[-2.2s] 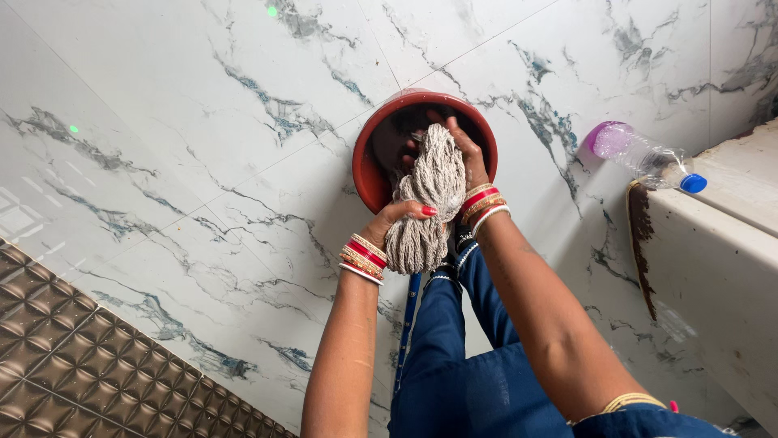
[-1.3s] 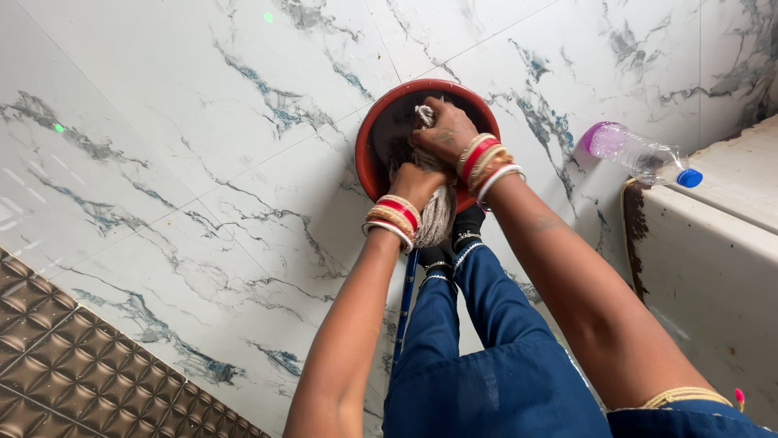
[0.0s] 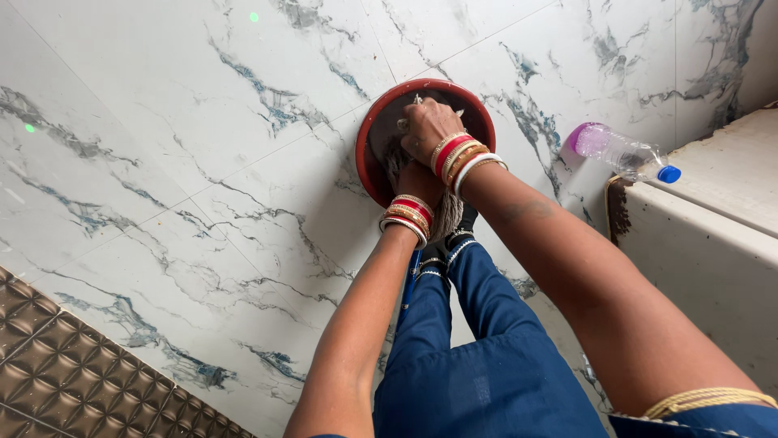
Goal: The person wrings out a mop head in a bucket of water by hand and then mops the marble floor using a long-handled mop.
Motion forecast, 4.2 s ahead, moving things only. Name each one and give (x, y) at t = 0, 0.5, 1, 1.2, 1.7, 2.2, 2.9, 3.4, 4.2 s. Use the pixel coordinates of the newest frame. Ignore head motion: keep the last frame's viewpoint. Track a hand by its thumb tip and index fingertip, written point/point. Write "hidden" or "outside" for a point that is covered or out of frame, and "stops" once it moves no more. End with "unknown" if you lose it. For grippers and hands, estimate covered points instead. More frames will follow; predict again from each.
string mop with blue handle: (445, 209) (427, 176) (420, 203) (417, 197) (440, 187) (441, 173) (439, 151) (434, 143) (444, 172)
left hand: (445, 173)/(438, 175) (456, 187)/(423, 120) (443, 170)/(427, 108) (427, 183)/(409, 109) (418, 131)/(443, 150) (464, 210)/(429, 143) (415, 166)/(422, 103) (416, 169)/(403, 136) (454, 210)/(458, 179)
right hand: (412, 139)/(410, 121) (431, 119)/(409, 109) (449, 186)/(400, 166) (444, 155)/(416, 141) (460, 146)/(440, 144) (461, 125)/(448, 101) (451, 176)/(450, 169) (462, 156)/(448, 135) (455, 139)/(416, 112)

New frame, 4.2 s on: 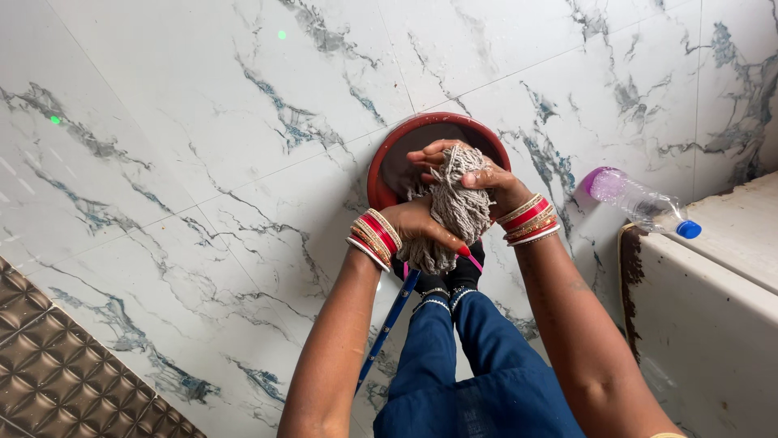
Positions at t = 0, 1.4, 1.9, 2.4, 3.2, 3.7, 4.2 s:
string mop with blue handle: (452, 209) (410, 211) (401, 223) (399, 195) (397, 257) (435, 214) (417, 234)
left hand: (460, 249)/(465, 216) (486, 227)/(467, 211) (464, 202)/(455, 185) (441, 209)/(429, 192) (353, 225)/(374, 216) (412, 182)/(393, 175) (384, 202)/(372, 179)
right hand: (466, 180)/(428, 148) (431, 167)/(444, 165) (462, 136)/(474, 147) (487, 157)/(476, 149) (459, 214)/(430, 195) (422, 221)/(424, 209) (431, 214)/(419, 209)

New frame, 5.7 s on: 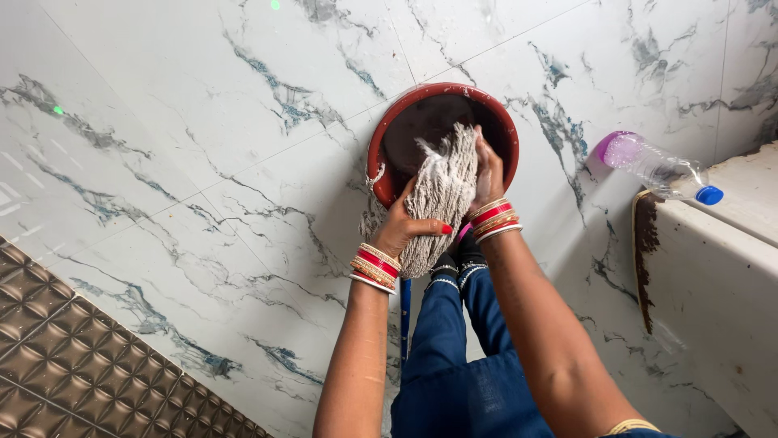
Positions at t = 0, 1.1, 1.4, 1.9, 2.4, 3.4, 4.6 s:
string mop with blue handle: (435, 204) (435, 196) (434, 207) (377, 222) (439, 200) (390, 224) (416, 231)
left hand: (440, 224)/(432, 172) (441, 213)/(424, 172) (436, 221)/(443, 202) (458, 192)/(426, 175) (448, 206)/(453, 207) (477, 198)/(473, 193) (468, 216)/(444, 142)
right hand: (483, 127)/(471, 113) (467, 142)/(457, 117) (464, 158)/(456, 131) (426, 143)/(433, 120) (463, 127)/(431, 121) (438, 114)/(442, 128) (452, 174)/(441, 149)

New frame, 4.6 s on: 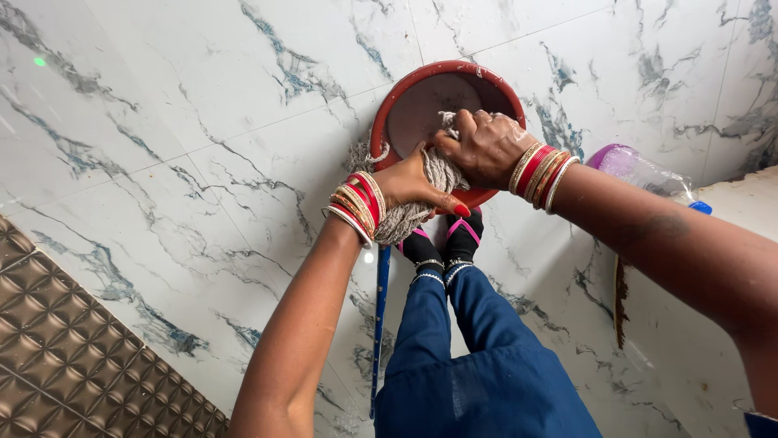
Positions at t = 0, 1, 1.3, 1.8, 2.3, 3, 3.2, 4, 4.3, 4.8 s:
string mop with blue handle: (404, 213) (362, 180) (360, 179) (364, 135) (318, 143) (229, 170) (184, 275) outside outside outside
left hand: (458, 203)/(442, 126) (444, 166)/(440, 98) (436, 162)/(445, 91) (389, 162)/(299, 113) (291, 187)/(235, 169) (242, 293)/(247, 281) (119, 334)/(138, 311) outside outside outside
right hand: (447, 159)/(439, 131) (474, 166)/(472, 142) (480, 171)/(481, 148) (462, 123)/(456, 91) (332, 177)/(316, 176) (267, 225)/(236, 179) (193, 348)/(121, 343) outside outside outside

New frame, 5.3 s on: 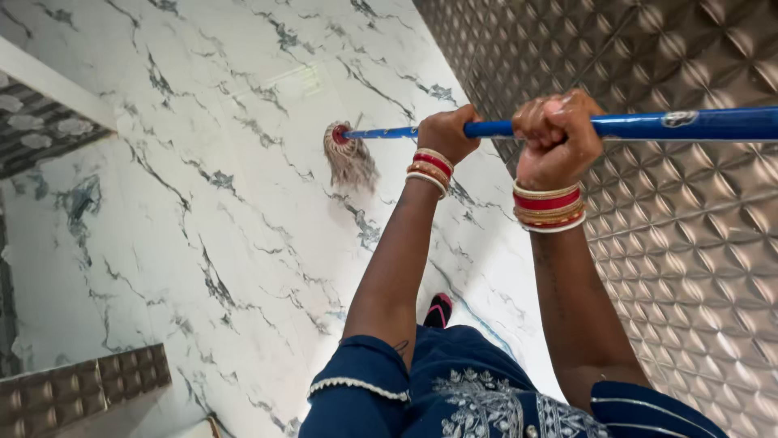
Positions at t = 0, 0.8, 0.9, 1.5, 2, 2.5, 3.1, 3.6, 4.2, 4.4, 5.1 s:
string mop with blue handle: (348, 151) (420, 48) (418, 17) outside outside outside outside outside outside outside outside
left hand: (478, 119)/(471, 124) outside/(422, 8) outside outside outside outside outside outside outside outside outside
right hand: (563, 96)/(574, 125) outside outside outside outside outside outside outside outside outside outside

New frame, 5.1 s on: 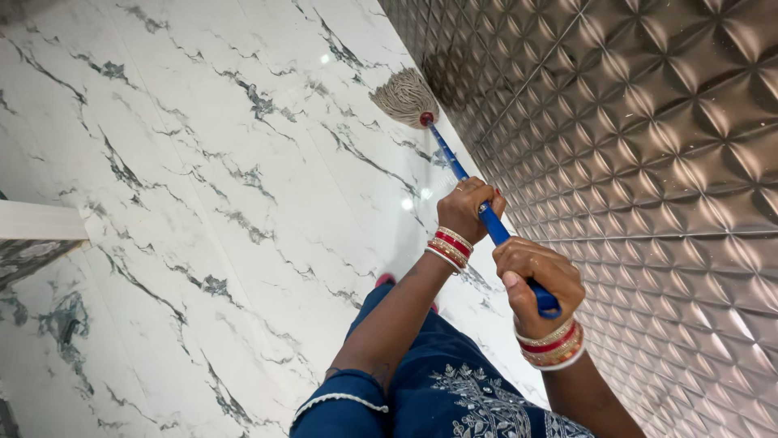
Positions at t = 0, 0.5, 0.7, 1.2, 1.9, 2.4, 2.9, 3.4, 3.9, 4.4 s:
string mop with blue handle: (410, 102) (361, 97) (305, 128) (91, 261) (166, 208) (390, 135) (393, 291) (281, 338) outside (120, 434)
left hand: (500, 192)/(492, 199) (435, 173)/(429, 178) (370, 202)/(363, 210) (219, 303)/(219, 318) (296, 228)/(300, 239) (453, 237)/(445, 242) (455, 348)/(447, 350) (342, 363)/(335, 376) outside (263, 360)/(264, 372)
right hand: (507, 276)/(513, 287) (410, 242)/(418, 249) (326, 305)/(336, 309) outside (312, 321)/(321, 326) (439, 355)/(440, 357) outside outside outside outside

